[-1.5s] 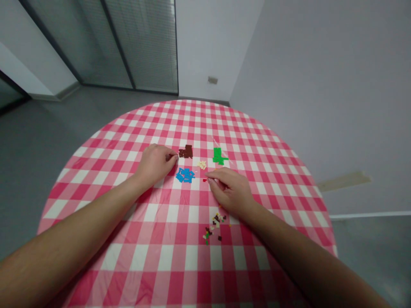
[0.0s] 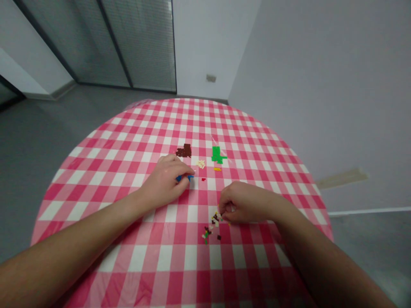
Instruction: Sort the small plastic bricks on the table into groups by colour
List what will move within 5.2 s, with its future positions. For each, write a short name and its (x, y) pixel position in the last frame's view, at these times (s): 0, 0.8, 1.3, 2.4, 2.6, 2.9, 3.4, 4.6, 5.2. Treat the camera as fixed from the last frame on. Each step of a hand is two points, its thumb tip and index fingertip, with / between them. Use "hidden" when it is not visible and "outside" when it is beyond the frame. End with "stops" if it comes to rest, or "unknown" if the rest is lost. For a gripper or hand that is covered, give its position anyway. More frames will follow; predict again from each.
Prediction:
small dark brown brick: (222, 216) (204, 183) (203, 184) (203, 186) (202, 185) (166, 145) (167, 147) (177, 150) hidden
small yellow brick: (220, 205) (220, 205) (220, 205) (220, 205) (220, 205) (220, 205) (220, 205) (218, 205) (217, 192)
left hand: (187, 175)/(194, 177) (201, 184)/(203, 186) (203, 186)/(203, 185) (201, 188)/(206, 189) (201, 185)/(202, 187) (168, 147)/(167, 149) (162, 151)/(167, 149) (169, 152)/(177, 150) (175, 157)/(183, 159)
right hand: (228, 211)/(228, 222) (204, 184)/(202, 188) (205, 185)/(200, 190) (204, 188)/(201, 194) (204, 183)/(202, 190) (207, 177)/(208, 185) (208, 176)/(209, 185) (217, 198)/(212, 203) (221, 191)/(219, 197)

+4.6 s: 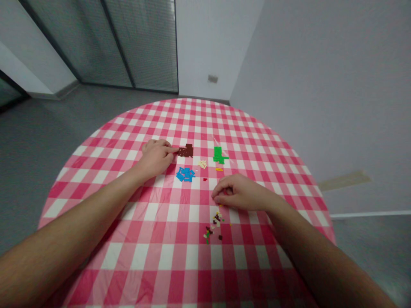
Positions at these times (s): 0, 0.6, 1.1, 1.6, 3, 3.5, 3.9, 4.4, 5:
small yellow brick: (220, 205) (218, 192) (224, 170) (226, 168) (225, 167) (226, 169) (224, 170) stops
left hand: (171, 152)/(179, 150) (178, 157)/(185, 159) (191, 182)/(198, 189) (191, 186)/(198, 194) (191, 187)/(196, 197) (192, 187)/(197, 196) (191, 187)/(196, 197) (193, 193)/(198, 203) (197, 208)/(201, 218)
right hand: (218, 199)/(214, 203) (222, 192)/(220, 197) (229, 172)/(225, 175) (230, 170)/(224, 163) (226, 167)/(225, 172) (227, 170)/(228, 177) (228, 173)/(225, 174) (228, 171)/(225, 175) (228, 167)/(221, 160)

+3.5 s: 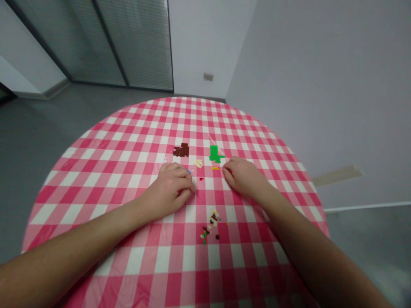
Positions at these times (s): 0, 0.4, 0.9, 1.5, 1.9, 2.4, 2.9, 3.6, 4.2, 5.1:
small yellow brick: hidden hidden hidden hidden hidden hidden (205, 181) (206, 187) (222, 169) (220, 171)
left hand: (188, 187)/(194, 196) (187, 187)/(193, 197) (190, 193)/(194, 203) (193, 209)/(198, 218) (203, 217)/(211, 217) (212, 222)/(210, 224) (203, 184)/(201, 187) (207, 187)/(193, 187) (206, 194)/(194, 194) (208, 215)/(215, 217)
right hand: (223, 169)/(225, 176) (224, 171)/(221, 172) (224, 170)/(222, 174) (225, 166)/(217, 159) (224, 166)/(217, 161) (223, 166)/(217, 162) (209, 182)/(205, 184) (210, 186)/(208, 188) (227, 171)/(224, 176) (226, 176)/(221, 179)

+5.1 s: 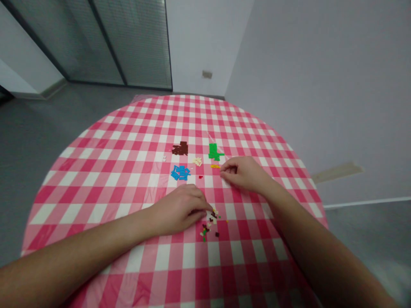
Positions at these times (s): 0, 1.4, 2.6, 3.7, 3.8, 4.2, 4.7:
small yellow brick: hidden (209, 209) (209, 210) (204, 184) (204, 185) (209, 182) (222, 167)
left hand: (207, 213)/(214, 215) (206, 209)/(208, 213) (206, 210)/(207, 215) (204, 184)/(206, 189) (205, 186)/(205, 191) (203, 184)/(203, 190) (206, 196)/(205, 202)
right hand: (226, 174)/(221, 177) (225, 171)/(222, 172) (223, 171)/(223, 172) (207, 186)/(206, 186) (208, 186)/(206, 186) (213, 180)/(210, 183) (227, 168)/(224, 173)

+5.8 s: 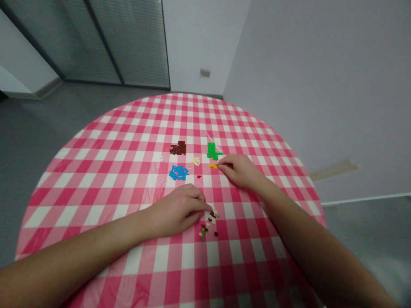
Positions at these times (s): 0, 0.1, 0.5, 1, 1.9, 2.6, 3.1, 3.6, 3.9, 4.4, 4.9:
small green brick: (203, 233) (203, 233) (203, 233) (203, 233) (203, 188) (204, 175) (221, 155) (220, 155) (220, 155) (219, 155) hidden
small green brick: (203, 239) (203, 239) (203, 239) (203, 239) (203, 239) (203, 239) (203, 239) (203, 239) (205, 241) (207, 244) (207, 204)
left hand: (203, 212)/(215, 214) (206, 211)/(218, 213) (198, 224)/(208, 234) (199, 230)/(197, 237) (198, 189)/(200, 192) (198, 180)/(199, 188) (198, 186)/(200, 193) (204, 206)/(207, 212) (202, 239)/(208, 246) (210, 249)/(206, 247) (208, 202)/(207, 208)
right hand: (220, 165)/(216, 168) (221, 164)/(217, 167) (223, 209)/(216, 215) (216, 225)/(210, 235) (205, 186)/(203, 190) (208, 174)/(204, 176) (224, 157)/(221, 160) (222, 158)/(219, 158) (223, 158)/(219, 157) (223, 157)/(220, 155) (217, 164)/(212, 163)

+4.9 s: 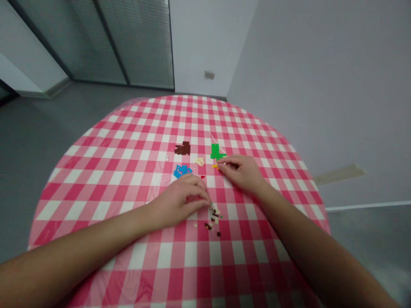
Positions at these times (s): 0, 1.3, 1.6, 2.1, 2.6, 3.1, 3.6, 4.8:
small green brick: (211, 204) (226, 156) stops
small pale pink brick: hidden hidden hidden (220, 216) (220, 216) (220, 216) (220, 217) (228, 158)
left hand: (211, 202)/(210, 208) (204, 189)/(205, 193) unknown
right hand: (220, 165)/(215, 164) (229, 159)/(227, 161) (229, 158)/(227, 159) (227, 157)/(227, 161) (227, 157)/(227, 162) (227, 161)/(223, 163) (227, 215)/(225, 222) (231, 159)/(227, 161)

